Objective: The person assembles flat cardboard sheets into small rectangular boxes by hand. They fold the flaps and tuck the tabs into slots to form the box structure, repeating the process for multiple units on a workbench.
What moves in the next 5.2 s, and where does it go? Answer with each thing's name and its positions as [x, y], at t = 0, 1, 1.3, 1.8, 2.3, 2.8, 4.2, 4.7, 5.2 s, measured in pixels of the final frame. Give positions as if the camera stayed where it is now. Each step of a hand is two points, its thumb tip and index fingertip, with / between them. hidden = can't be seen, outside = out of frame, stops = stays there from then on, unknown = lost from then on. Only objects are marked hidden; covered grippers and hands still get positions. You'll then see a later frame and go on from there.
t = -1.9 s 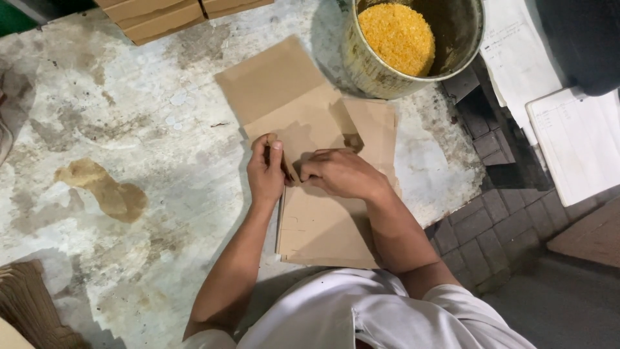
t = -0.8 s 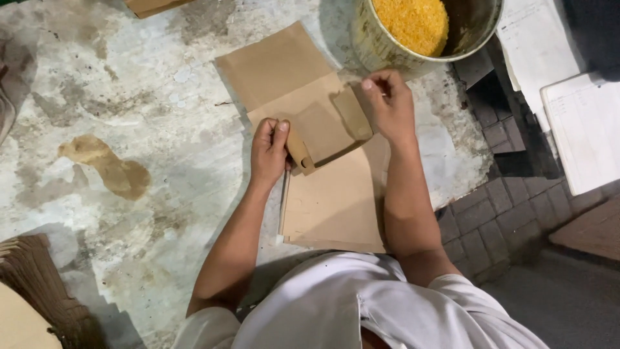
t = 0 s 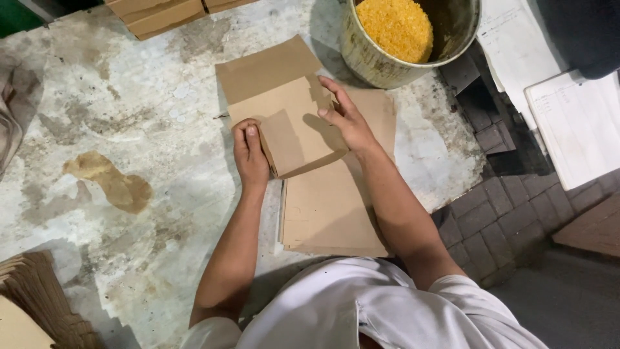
brown cardboard folding box: [286, 111] [279, 119] [281, 120] [285, 118] [246, 106] [238, 108] [236, 118] [243, 127] [243, 127]
left hand: [248, 126]/[257, 124] [214, 141]/[232, 114] [249, 125]/[247, 117] [235, 125]/[222, 117] [290, 123]/[268, 103] [274, 114]/[271, 111] [281, 128]/[281, 124] [287, 132]/[285, 128] [290, 130]/[290, 129]
right hand: [319, 112]/[321, 79] [310, 123]/[306, 102] [313, 127]/[308, 107] [319, 115]/[322, 86] [285, 142]/[292, 107] [272, 159]/[282, 115] [289, 121]/[293, 125] [294, 124]/[304, 132] [292, 125]/[300, 132]

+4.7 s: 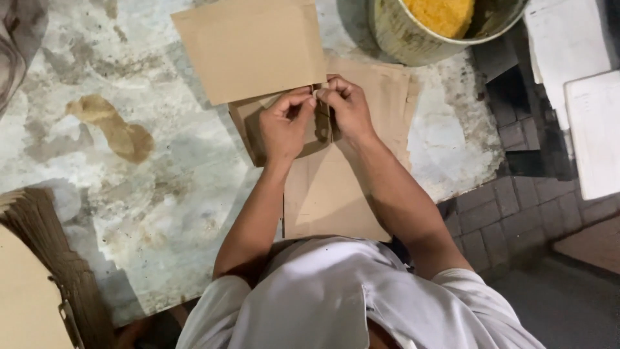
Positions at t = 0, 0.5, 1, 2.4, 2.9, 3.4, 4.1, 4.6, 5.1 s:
brown cardboard folding box: [266, 89] [267, 89] [270, 95] [316, 76] [333, 70] [363, 83] [351, 87] stops
left hand: [312, 100]/[311, 97] [317, 99]/[316, 98] [321, 107]/[317, 102] [256, 84]/[252, 79] [285, 94]/[286, 93] [306, 113]/[307, 119] [299, 107]/[304, 111] [301, 105]/[304, 111] [304, 101]/[307, 113]
right hand: [320, 93]/[329, 103] [318, 95]/[325, 103] [327, 91]/[334, 105] [354, 66]/[352, 69] [373, 81]/[386, 83] [322, 100]/[325, 99] [315, 118]/[318, 116] stops

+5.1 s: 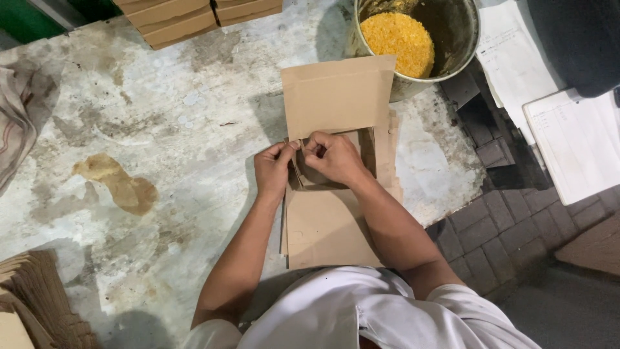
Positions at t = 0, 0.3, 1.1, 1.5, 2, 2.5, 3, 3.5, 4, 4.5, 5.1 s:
brown cardboard folding box: [334, 124] [334, 124] [334, 126] [335, 127] [336, 128] [330, 129] [329, 129] [326, 128] [328, 128] [324, 132] [322, 136]
left hand: [296, 141]/[299, 151] [297, 143]/[297, 154] [286, 143]/[295, 152] [288, 143]/[297, 151] [288, 148]/[296, 155] [293, 144]/[294, 146] [297, 144]/[292, 141] [299, 146]/[296, 145] [294, 149]/[296, 143] [297, 158]/[295, 145] [296, 165]/[294, 155]
right hand: [305, 156]/[310, 154] [305, 155]/[307, 152] [302, 154]/[305, 146] [303, 154]/[305, 146] [312, 144]/[305, 149] [303, 153]/[301, 150] [301, 159]/[297, 152] [304, 165]/[299, 159] [303, 157]/[299, 146] [306, 165]/[304, 166] [308, 172]/[303, 170]

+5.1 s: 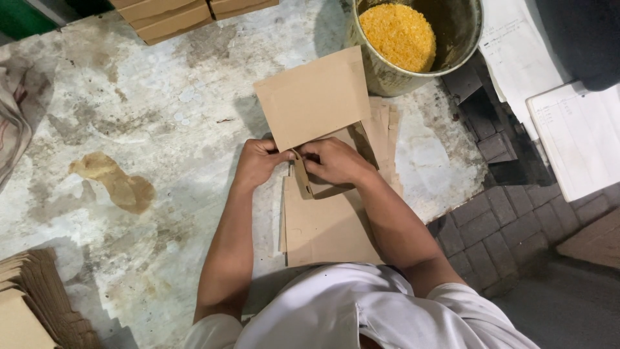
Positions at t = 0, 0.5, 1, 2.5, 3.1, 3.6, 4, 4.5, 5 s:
brown cardboard folding box: [322, 126] [321, 124] [318, 126] [304, 129] [308, 142] [302, 138] [275, 144] [275, 131] [264, 137]
left hand: [296, 156]/[293, 146] [299, 167]/[298, 146] [300, 166]/[297, 151] [266, 126]/[267, 109] [275, 127]/[280, 134] [262, 125]/[237, 106] [344, 159]/[315, 151] [300, 140]/[300, 139] [313, 141]/[315, 143]
right hand: [307, 162]/[302, 161] [305, 160]/[303, 161] [307, 164]/[306, 166] [348, 104]/[341, 109] [343, 113]/[339, 128] [343, 115]/[349, 92] [335, 168]/[307, 132] [319, 143]/[319, 136] [323, 143]/[321, 137]

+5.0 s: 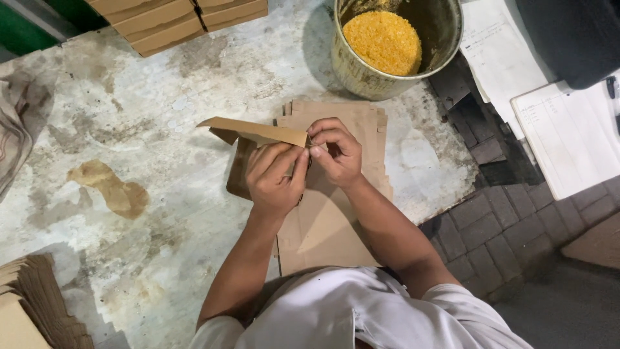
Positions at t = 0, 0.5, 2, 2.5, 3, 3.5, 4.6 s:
brown cardboard folding box: [257, 143] [257, 143] [254, 150] [252, 149] [253, 145] [257, 147] [291, 158]
left hand: [304, 146]/[305, 148] [304, 151]/[304, 151] [303, 149]/[301, 152] [303, 149]/[301, 151] [293, 154]/[298, 159] [301, 152]/[297, 156] [272, 144]/[264, 137]
right hand: [315, 148]/[313, 142] [315, 144]/[315, 141] [309, 143]/[307, 142] [312, 147]/[311, 145] [303, 154]/[302, 135] [303, 159]/[301, 140] [329, 129]/[327, 118]

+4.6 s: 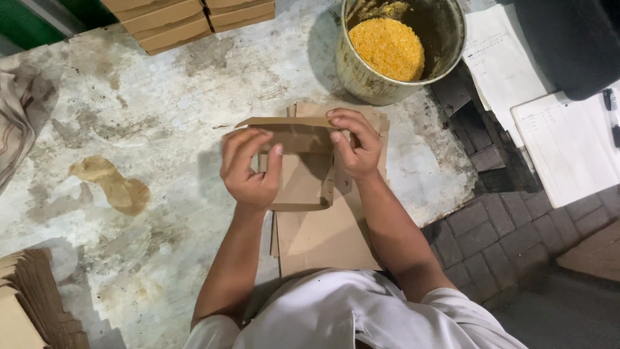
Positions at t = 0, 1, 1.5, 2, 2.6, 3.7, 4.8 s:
brown cardboard folding box: [295, 157] [310, 157] [313, 156] [329, 132] [336, 125] stops
left hand: [279, 143]/[270, 135] [274, 138]/[286, 130] [281, 144]/[297, 153] [309, 176]/[319, 152] [305, 151]/[315, 130] [300, 141]/[301, 141] [300, 140]/[303, 141]
right hand: [335, 130]/[333, 119] [359, 117]/[347, 110] [359, 120]/[355, 131] [324, 174]/[319, 146] [313, 153]/[320, 145] [314, 142]/[315, 143] [306, 144]/[307, 138]

